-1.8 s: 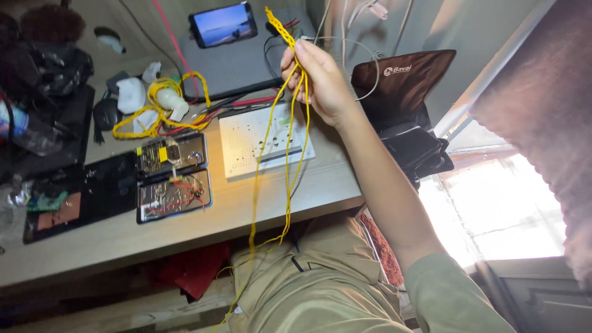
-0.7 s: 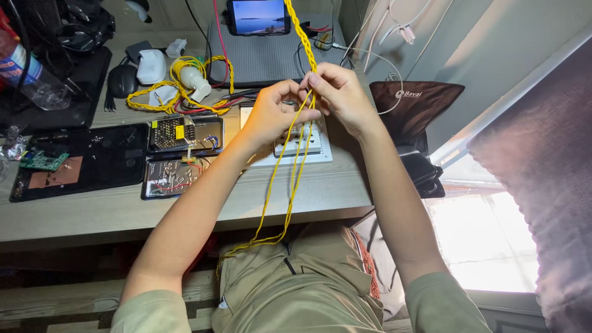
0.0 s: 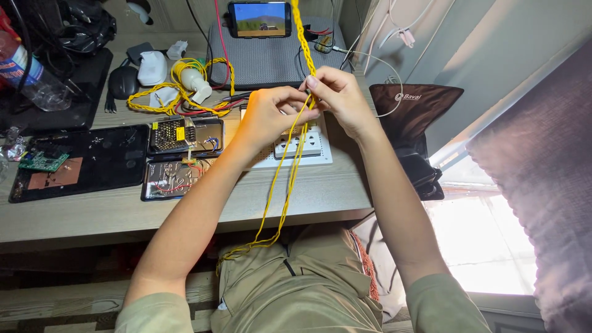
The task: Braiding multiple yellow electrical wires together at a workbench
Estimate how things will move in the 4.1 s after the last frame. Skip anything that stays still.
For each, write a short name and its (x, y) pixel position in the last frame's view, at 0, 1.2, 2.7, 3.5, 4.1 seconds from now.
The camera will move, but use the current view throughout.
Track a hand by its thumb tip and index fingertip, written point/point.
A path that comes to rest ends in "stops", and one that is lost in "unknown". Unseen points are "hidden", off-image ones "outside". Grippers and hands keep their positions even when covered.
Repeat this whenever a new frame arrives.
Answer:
partly braided bundle of yellow wires: (302, 139) (288, 145) (300, 146) stops
left hand: (314, 114)/(310, 99) (304, 90)/(299, 94) (301, 84)/(308, 95) (307, 94)/(297, 102) (301, 90)/(297, 75)
right hand: (308, 75)/(305, 84) (310, 70)/(304, 77) (315, 70)/(312, 78) (312, 72)/(321, 83) (311, 75)/(321, 87)

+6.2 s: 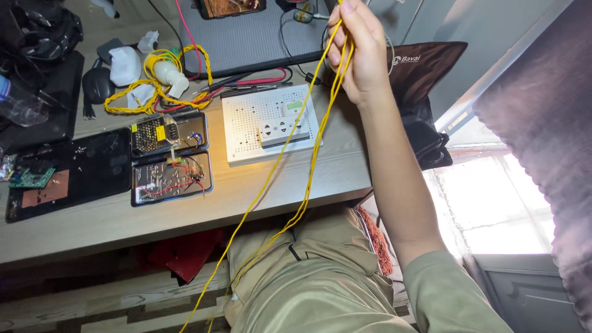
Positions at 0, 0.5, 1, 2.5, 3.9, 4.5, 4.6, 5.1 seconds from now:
partly braided bundle of yellow wires: (319, 137) (297, 138) (287, 123) (267, 128) (277, 124) (280, 125) stops
right hand: (343, 4)/(334, 21) (303, 40)/(295, 51) (294, 48)/(284, 55) (283, 40)/(279, 50) (282, 39)/(281, 59) (276, 43)/(281, 53) (274, 44)/(285, 48) (275, 44)/(282, 55)

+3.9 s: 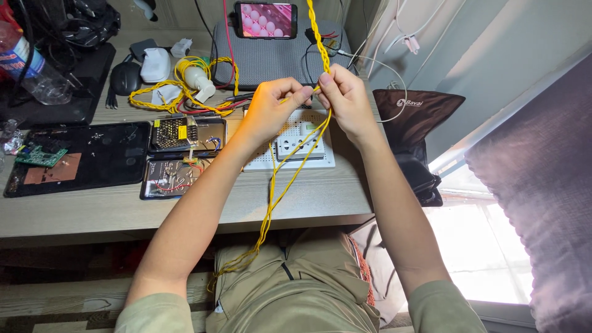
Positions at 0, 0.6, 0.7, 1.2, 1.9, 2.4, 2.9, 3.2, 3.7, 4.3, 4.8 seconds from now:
partly braided bundle of yellow wires: (303, 146) (306, 147) (307, 146) (307, 150) (301, 149) (306, 151) (310, 152) (312, 152) (321, 153) (329, 154) (327, 154)
left hand: (311, 86)/(312, 98) (311, 92)/(313, 87) (310, 95)/(311, 93) (311, 95)/(313, 92) (308, 92)/(298, 102) (311, 88)/(319, 95) (313, 93)/(319, 97) (314, 95)/(324, 104) (321, 133)/(315, 159) (201, 319)/(203, 314) (222, 191)/(226, 196)
right hand: (322, 72)/(316, 89) (316, 75)/(318, 84) (316, 76)/(324, 81) (318, 76)/(321, 86) (313, 82)/(325, 87) (327, 69)/(329, 84) (329, 67)/(333, 82) (340, 61)/(333, 76) (359, 55)/(353, 71) (356, 57)/(342, 71) (338, 70)/(328, 85)

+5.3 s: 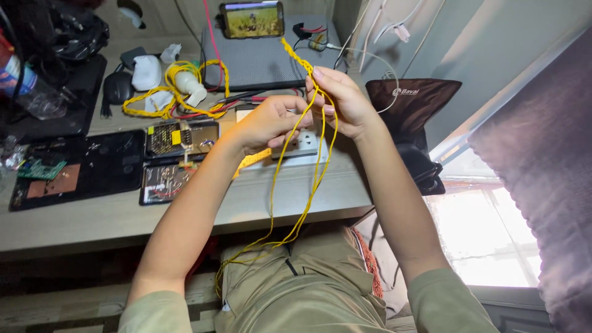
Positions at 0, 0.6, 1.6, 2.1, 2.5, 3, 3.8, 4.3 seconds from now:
partly braided bundle of yellow wires: (320, 150) (300, 146) (281, 145) (284, 141) (284, 144) (287, 143) stops
left hand: (312, 119)/(311, 119) (315, 107)/(310, 102) (300, 95)/(286, 83) (296, 89)/(294, 89) (287, 79)/(279, 88) (294, 79)/(293, 94) (299, 85)/(297, 78) (295, 84)/(304, 94)
right hand: (315, 70)/(305, 84) (313, 65)/(305, 77) (299, 75)/(303, 81) (302, 68)/(300, 75) (297, 76)/(310, 83) (305, 72)/(307, 76) (304, 73)/(305, 78) (302, 77)/(309, 81)

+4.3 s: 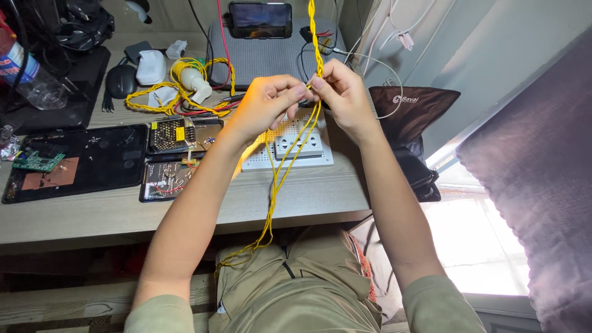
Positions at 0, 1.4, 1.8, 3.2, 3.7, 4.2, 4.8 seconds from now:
partly braided bundle of yellow wires: (296, 148) (298, 144) (318, 144) (318, 137) (313, 146) (304, 150) (302, 151)
left hand: (305, 88)/(313, 98) (308, 87)/(320, 109) (308, 116)/(318, 136) unknown
right hand: (312, 81)/(318, 85) (336, 57)/(338, 70) (352, 56)/(353, 73) (328, 69)/(319, 78) (331, 67)/(323, 78) (322, 77)/(315, 83) (312, 77)/(307, 84)

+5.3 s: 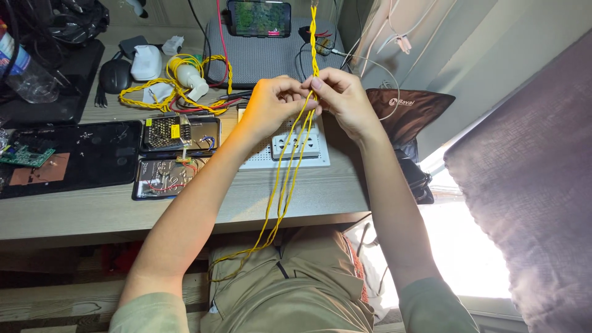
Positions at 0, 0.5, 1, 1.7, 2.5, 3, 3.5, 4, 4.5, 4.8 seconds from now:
left hand: (317, 104)/(311, 95) (322, 113)/(312, 102) (320, 110)/(313, 92) (321, 101)/(318, 97) (302, 89)/(303, 85) (307, 89)/(310, 81) (302, 88)/(305, 83) (303, 89)/(304, 79) (304, 94)/(300, 81) (308, 95)/(302, 79)
right hand: (313, 77)/(305, 83) (305, 82)/(301, 85) (312, 79)/(307, 81) (312, 77)/(308, 82) (311, 78)/(312, 83) (316, 75)/(318, 87) (310, 80)/(315, 87) (312, 78)/(313, 82) (306, 88)/(309, 87) (312, 82)/(317, 87)

